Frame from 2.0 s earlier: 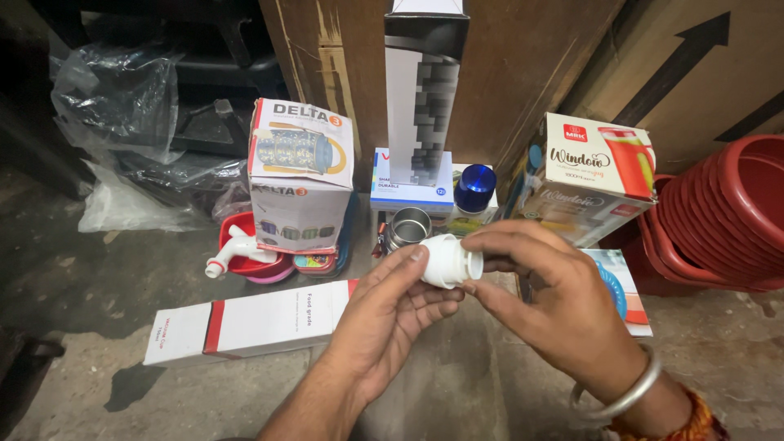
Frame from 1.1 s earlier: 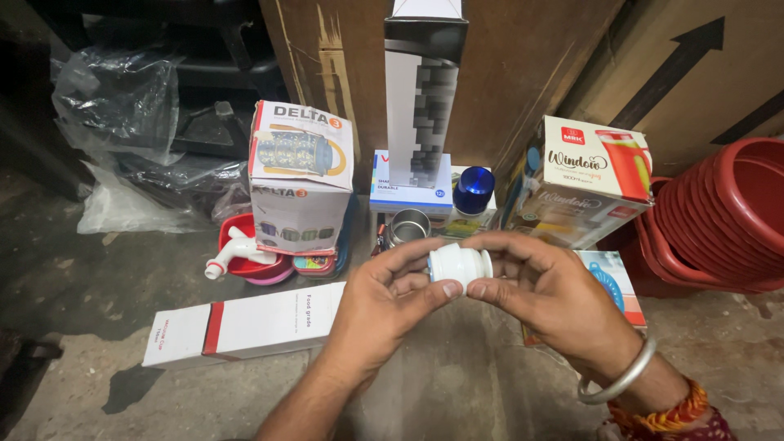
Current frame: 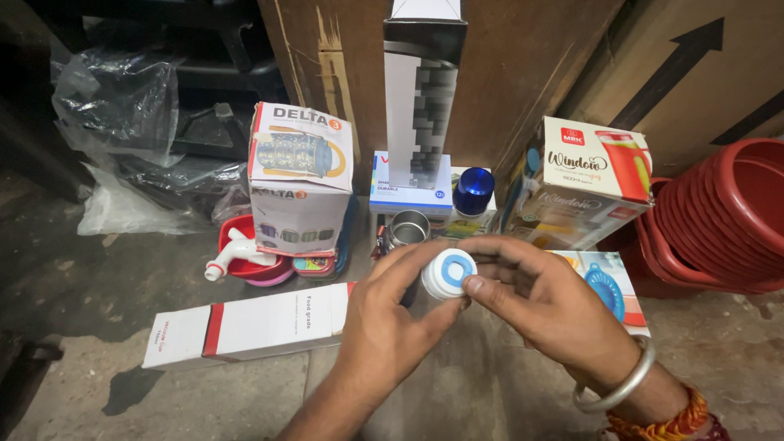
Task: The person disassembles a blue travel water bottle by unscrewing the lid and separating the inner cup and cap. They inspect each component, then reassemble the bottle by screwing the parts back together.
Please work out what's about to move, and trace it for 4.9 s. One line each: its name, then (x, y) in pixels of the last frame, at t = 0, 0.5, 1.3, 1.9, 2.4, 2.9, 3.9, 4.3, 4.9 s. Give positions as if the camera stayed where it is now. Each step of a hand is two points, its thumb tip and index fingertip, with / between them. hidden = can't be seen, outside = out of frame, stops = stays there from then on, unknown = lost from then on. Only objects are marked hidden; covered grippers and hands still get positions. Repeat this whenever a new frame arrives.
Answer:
white bottle stopper with blue button: (448, 273) (453, 274) (454, 275) (461, 281) (466, 284) (463, 289) (466, 288) (467, 286) (468, 282)
left hand: (454, 304)/(443, 245) (457, 306)/(445, 245) (461, 308)/(447, 247) (473, 311)/(454, 254) (471, 315)/(460, 260) (463, 321)/(469, 257) (467, 317)/(463, 254) (469, 317)/(465, 256) (472, 313)/(465, 251)
right hand: (470, 284)/(452, 250) (473, 290)/(454, 246) (470, 288)/(452, 248) (478, 280)/(456, 253) (472, 287)/(457, 258) (477, 282)/(459, 261) (475, 290)/(457, 262) (474, 287)/(459, 258) (501, 289)/(469, 243)

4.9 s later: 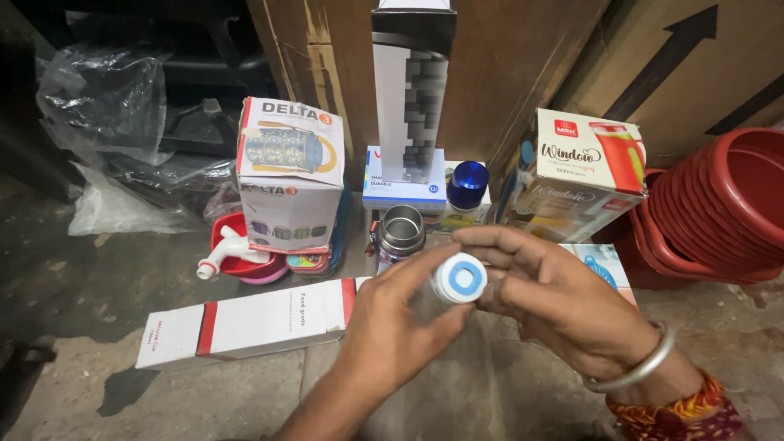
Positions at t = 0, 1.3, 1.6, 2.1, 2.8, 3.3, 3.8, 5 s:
white bottle stopper with blue button: (458, 278) (441, 275) (440, 276) (450, 272) (447, 262) (448, 268) (445, 269) (429, 271)
left hand: (462, 309)/(455, 247) (429, 266)/(458, 266) (435, 274)/(451, 255) (453, 314)/(434, 241) (436, 274)/(445, 242) (446, 286)/(438, 238) (439, 279)/(438, 235) (425, 276)/(435, 241)
right hand: (492, 285)/(460, 239) (452, 315)/(447, 236) (452, 322)/(446, 237) (464, 298)/(452, 238) (471, 276)/(452, 235) (475, 281)/(455, 250) (470, 278)/(449, 251) (448, 291)/(439, 258)

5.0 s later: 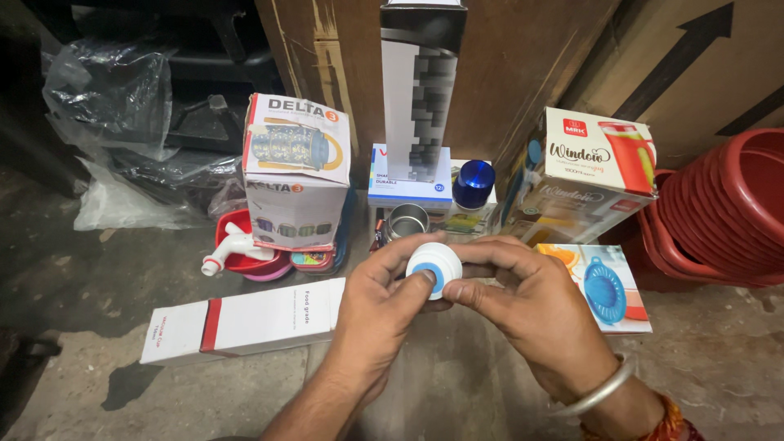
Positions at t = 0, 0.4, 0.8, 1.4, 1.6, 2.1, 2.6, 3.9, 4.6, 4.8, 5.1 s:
white bottle stopper with blue button: (434, 269) (436, 267) (444, 260) (455, 277) (461, 284) (464, 285) (458, 286) (435, 272) (439, 273) (436, 262) (430, 261)
left hand: (429, 275)/(439, 239) (432, 271)/(441, 240) (436, 285)/(436, 224) (440, 267)/(466, 263) (438, 270)/(472, 274) (437, 267)/(472, 275) (442, 272)/(474, 282) (423, 271)/(448, 254) (434, 280)/(451, 253) (429, 270)/(444, 240) (430, 277)/(435, 232)
right hand: (453, 291)/(444, 257) (456, 287)/(445, 254) (477, 265)/(458, 239) (434, 337)/(467, 248) (434, 321)/(470, 245) (433, 313)/(468, 252) (440, 309)/(464, 250) (429, 330)/(452, 252) (438, 318)/(457, 256) (434, 317)/(456, 249) (467, 272)/(469, 232)

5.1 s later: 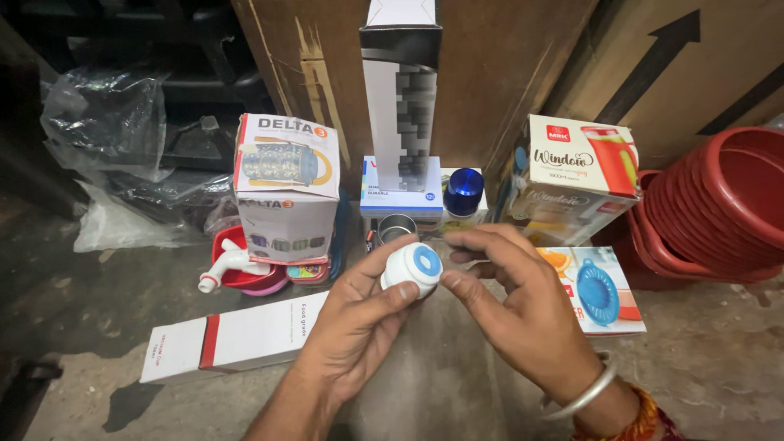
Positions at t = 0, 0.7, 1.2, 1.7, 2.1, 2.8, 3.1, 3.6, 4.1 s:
white bottle stopper with blue button: (412, 271) (461, 256) (519, 249) (473, 196) (463, 169) (474, 168) stops
blue steel bottle body: (394, 234) (394, 234) (394, 234) (372, 259) (375, 252) (395, 272) (436, 299) (449, 298) (454, 289)
left hand: (411, 287)/(417, 243) (386, 262)/(385, 251) (403, 277)/(346, 213) (405, 283)/(347, 211) (404, 279)/(348, 218) (414, 302)/(391, 237) (439, 339)/(422, 259) (442, 336)/(427, 259) (440, 333)/(423, 256)
right hand: (446, 281)/(447, 241) (476, 274)/(471, 232) (511, 260)/(535, 227) (467, 210)/(487, 175) (462, 179)/(478, 156) (463, 307)/(462, 234) (483, 313)/(473, 230) (507, 261)/(511, 240) (463, 355)/(456, 298)

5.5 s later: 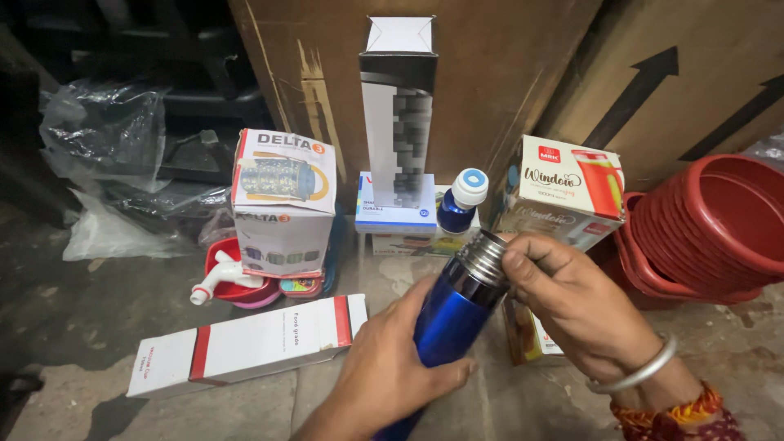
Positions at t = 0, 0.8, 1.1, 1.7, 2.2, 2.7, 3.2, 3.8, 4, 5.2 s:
blue steel bottle body: (441, 333) (449, 352) (451, 342) (452, 335) (438, 334) (453, 347) (485, 376) (471, 321) (469, 281) (457, 273)
left hand: (466, 369)/(440, 279) (473, 399)/(462, 331) (470, 380)/(432, 296) (469, 379)/(439, 306) (459, 377)/(424, 293) (473, 395)/(435, 321) (502, 433)/(533, 371) (454, 363)/(438, 331) (363, 275)/(389, 295) (372, 273)/(370, 242)
right hand: (508, 250)/(488, 262) (519, 281)/(498, 301) (503, 271)/(505, 300) (513, 271)/(501, 304) (498, 274)/(520, 321) (503, 247)/(515, 295) (497, 251)/(527, 310) (564, 210)/(563, 261) (608, 210)/(574, 223) (572, 213)/(555, 223)

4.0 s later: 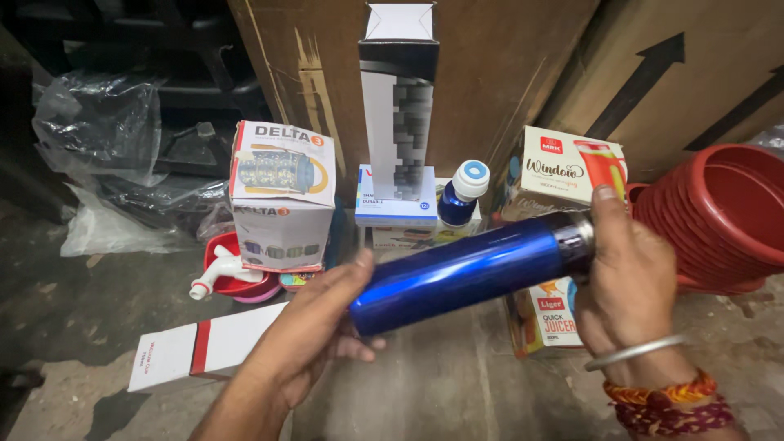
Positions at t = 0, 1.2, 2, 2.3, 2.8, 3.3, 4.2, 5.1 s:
blue steel bottle body: (468, 272) (456, 264) (439, 287) (421, 275) (421, 278) (424, 272) stops
left hand: (360, 266)/(388, 286) (370, 264)/(368, 233) (377, 291)/(400, 241) (357, 261)/(370, 242) (350, 254)/(348, 246) (354, 264)/(348, 245) (356, 253)/(357, 259) (347, 251)/(354, 256)
right hand: (610, 200)/(575, 213) (573, 203)/(556, 214) (506, 254)/(493, 276) (506, 247)/(497, 271) (516, 226)/(502, 254) (522, 221)/(513, 256) (522, 223)/(512, 256) (516, 226)/(509, 257)

